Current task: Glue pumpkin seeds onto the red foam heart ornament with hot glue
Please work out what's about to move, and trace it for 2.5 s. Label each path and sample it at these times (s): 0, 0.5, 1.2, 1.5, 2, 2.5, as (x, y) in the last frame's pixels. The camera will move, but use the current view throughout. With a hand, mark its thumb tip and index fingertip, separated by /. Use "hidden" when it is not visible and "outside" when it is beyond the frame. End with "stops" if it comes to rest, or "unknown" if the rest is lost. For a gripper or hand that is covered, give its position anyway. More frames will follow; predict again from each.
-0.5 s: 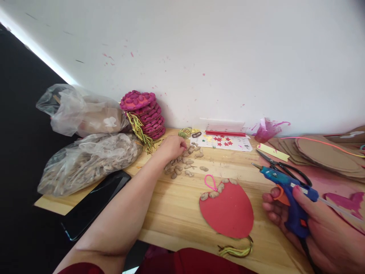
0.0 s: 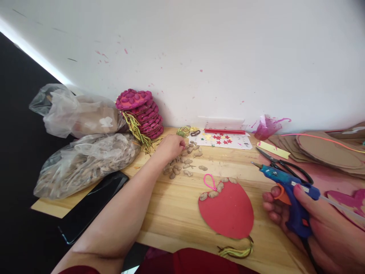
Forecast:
pumpkin seed: hidden (195, 138) (200, 152) (206, 161) hidden hidden
left hand: (182, 147)/(185, 147) (196, 141)/(193, 142) (198, 156)/(198, 154) (198, 147)/(195, 151) (205, 161)/(209, 163) (207, 157)/(212, 159)

